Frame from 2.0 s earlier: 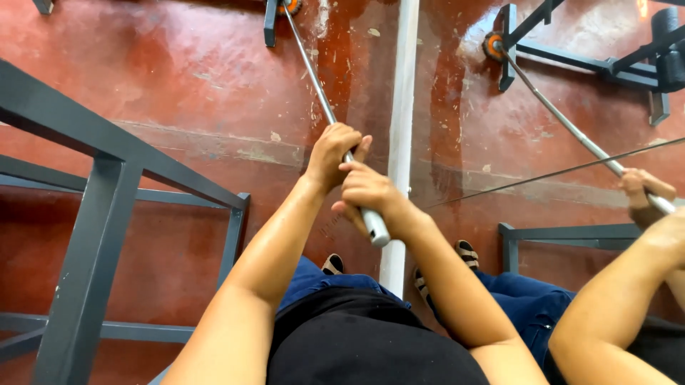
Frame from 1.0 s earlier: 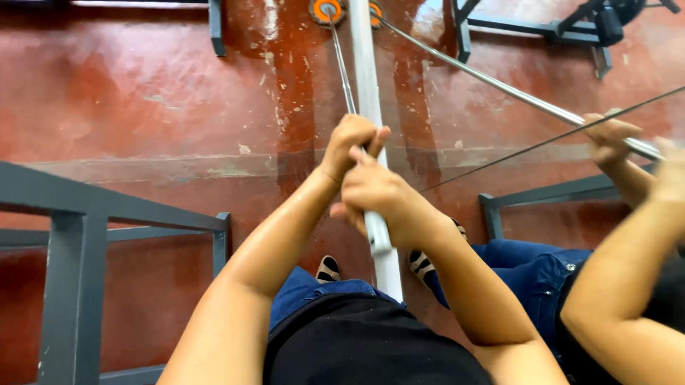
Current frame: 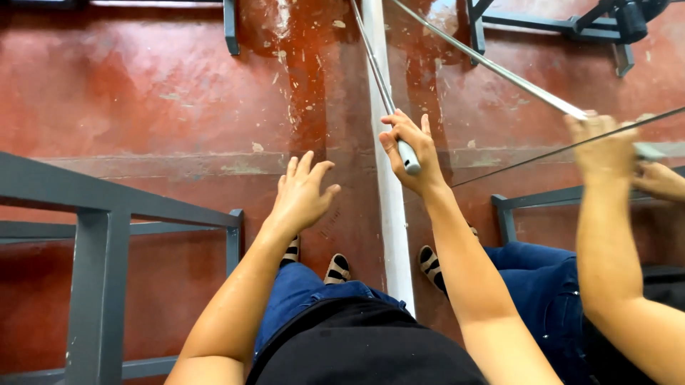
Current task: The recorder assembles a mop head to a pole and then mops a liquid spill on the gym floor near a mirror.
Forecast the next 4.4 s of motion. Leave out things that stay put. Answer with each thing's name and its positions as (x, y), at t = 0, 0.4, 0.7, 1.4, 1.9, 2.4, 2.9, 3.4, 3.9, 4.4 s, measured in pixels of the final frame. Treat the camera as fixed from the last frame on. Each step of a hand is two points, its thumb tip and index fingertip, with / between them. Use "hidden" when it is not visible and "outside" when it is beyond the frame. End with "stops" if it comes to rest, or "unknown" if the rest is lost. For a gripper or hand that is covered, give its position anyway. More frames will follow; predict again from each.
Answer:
spin mop with orange head and metal pole: (378, 75) (405, 136) (405, 136) (320, 180) (338, 205) (368, 247) outside outside (397, 305) outside
left hand: (335, 191)/(330, 167) (369, 188)/(364, 145) (440, 173)/(418, 164) (352, 195)/(338, 206) (355, 232)/(344, 226) (389, 294)/(390, 262) outside/(428, 375) outside outside outside
right hand: (380, 132)/(394, 146) (421, 248)/(430, 251) (459, 306)/(469, 288) (300, 383)/(323, 383) outside (364, 383)/outside outside outside (394, 334)/(393, 325) outside

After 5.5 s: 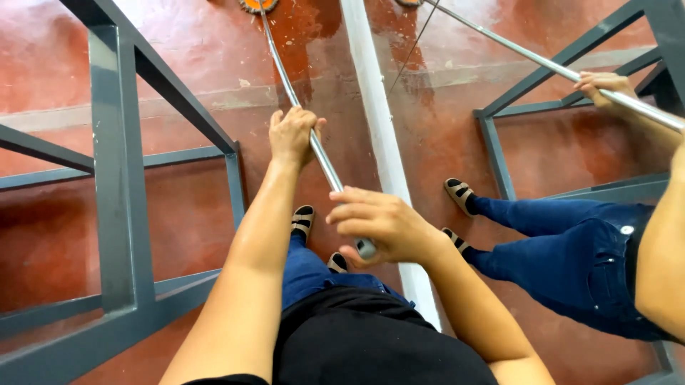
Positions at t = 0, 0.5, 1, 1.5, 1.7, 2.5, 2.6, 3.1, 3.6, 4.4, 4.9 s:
spin mop with orange head and metal pole: (290, 92) (280, 75) (283, 136) (291, 171) (280, 158) (239, 229) (236, 229) (251, 316) (273, 329) (331, 201) outside
left hand: (321, 119)/(312, 127) (328, 114)/(314, 114) (371, 165)/(353, 180) (363, 180)/(348, 203) (343, 162)/(331, 184) (317, 219)/(304, 234) (310, 222)/(294, 233) (329, 366)/(315, 365) (347, 350)/(330, 361) (286, 311)/(282, 298) outside
right hand: (340, 244)/(345, 231) (330, 184)/(337, 183) (407, 366)/(431, 335) outside (349, 353)/(373, 342) outside outside outside outside (329, 263)/(342, 266) outside

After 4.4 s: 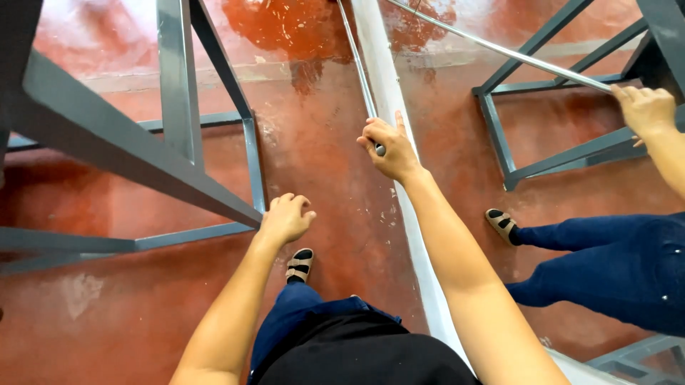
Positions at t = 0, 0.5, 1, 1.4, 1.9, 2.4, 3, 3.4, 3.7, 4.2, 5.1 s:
spin mop with orange head and metal pole: (362, 77) (444, 213) (420, 264) (328, 194) (363, 250) (361, 218) (402, 228) (496, 297) (440, 212) (409, 171) (464, 360)
left hand: (312, 215)/(307, 208) (463, 240)/(462, 215) (455, 250)/(433, 270) (356, 195)/(346, 201) (435, 268)/(406, 271) (394, 215)/(378, 221) (429, 233)/(411, 234) (543, 321)/(518, 305) (449, 218)/(431, 221) (397, 206)/(411, 183) (443, 351)/(450, 338)
right hand: (358, 139)/(368, 143) outside outside (408, 367)/(418, 368) outside (436, 384)/outside outside outside outside/(490, 381) (414, 202)/(431, 192) outside

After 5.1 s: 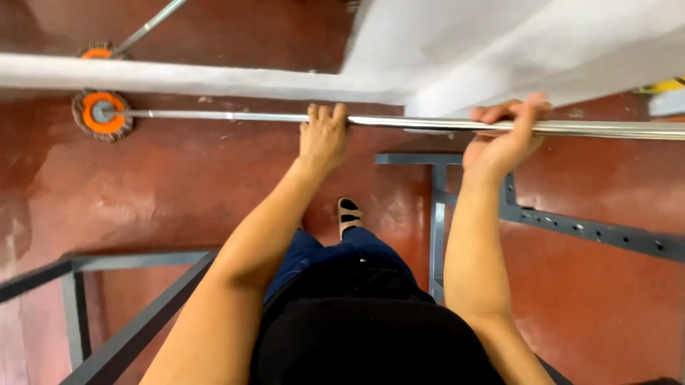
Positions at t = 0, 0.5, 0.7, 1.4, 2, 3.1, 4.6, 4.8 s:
spin mop with orange head and metal pole: (348, 120) (374, 134) (281, 117) (171, 98) (477, 152) (326, 152) (355, 201) (250, 217)
left hand: (348, 126)/(338, 113) (395, 142)/(388, 132) (282, 127)/(279, 113) (144, 167)/(111, 135) (454, 158)/(451, 146) (279, 150)/(271, 139) (314, 199)/(316, 187) (219, 207)/(204, 189)
right hand: (540, 100)/(517, 115) (618, 138)/(580, 154) (447, 106)/(421, 124) (229, 79)/(230, 94) outside (380, 146)/(366, 156) (431, 219)/(425, 208) (250, 246)/(248, 235)

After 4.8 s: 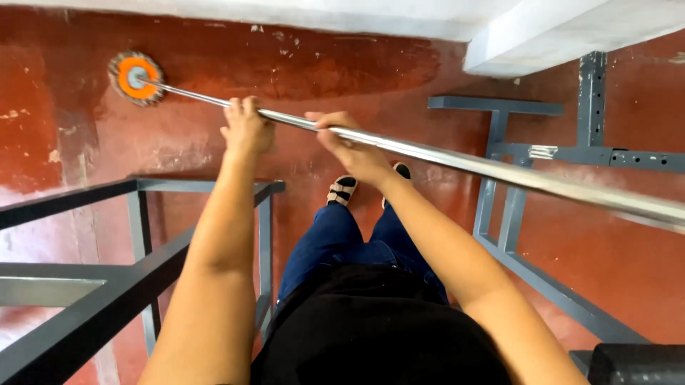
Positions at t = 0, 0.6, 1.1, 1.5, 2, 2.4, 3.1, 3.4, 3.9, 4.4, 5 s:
spin mop with orange head and metal pole: (310, 125) (518, 165) (621, 237) (392, 169) (260, 182) (277, 175) (408, 225) (560, 327) (532, 308) (481, 301) outside
left hand: (275, 124)/(261, 103) (461, 151)/(461, 139) (611, 227)/(600, 215) (357, 162)/(355, 150) (240, 168)/(222, 165) (257, 161)/(248, 162) (374, 199)/(369, 194) (518, 286)/(516, 278) (471, 276)/(472, 266) (437, 266)/(437, 258) (526, 360)/(528, 353)
right hand: (321, 134)/(318, 126) (642, 192)/(594, 183) outside (491, 200)/(466, 185) (252, 198)/(251, 190) (283, 183)/(277, 182) (439, 248)/(430, 243) outside (636, 364)/(608, 362) (535, 348)/(531, 349) outside

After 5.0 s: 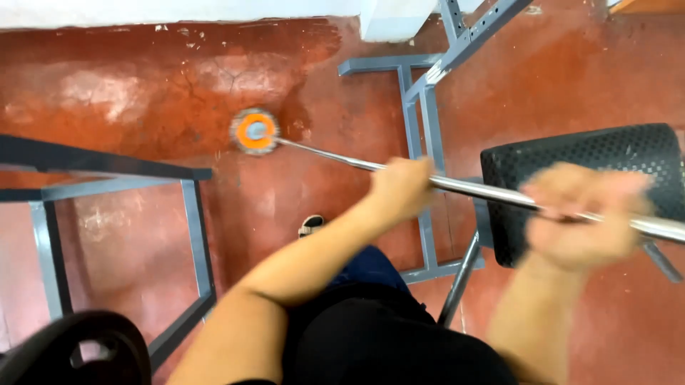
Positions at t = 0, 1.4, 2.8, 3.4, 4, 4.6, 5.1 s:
spin mop with orange head and metal pole: (460, 186) (454, 258) (433, 224) (435, 223) (437, 293) (457, 320) (439, 313)
left hand: (425, 180)/(425, 173) (423, 224)/(427, 222) (438, 197)/(426, 193) (433, 199)/(425, 195) (430, 254)/(418, 246) (446, 284)/(453, 281) (423, 282)/(433, 283)
right hand: (624, 187)/(592, 209) (519, 350)/(494, 342) (443, 257)/(431, 252) (445, 257)/(431, 265) (455, 351)/(444, 363) outside (441, 375)/(426, 381)

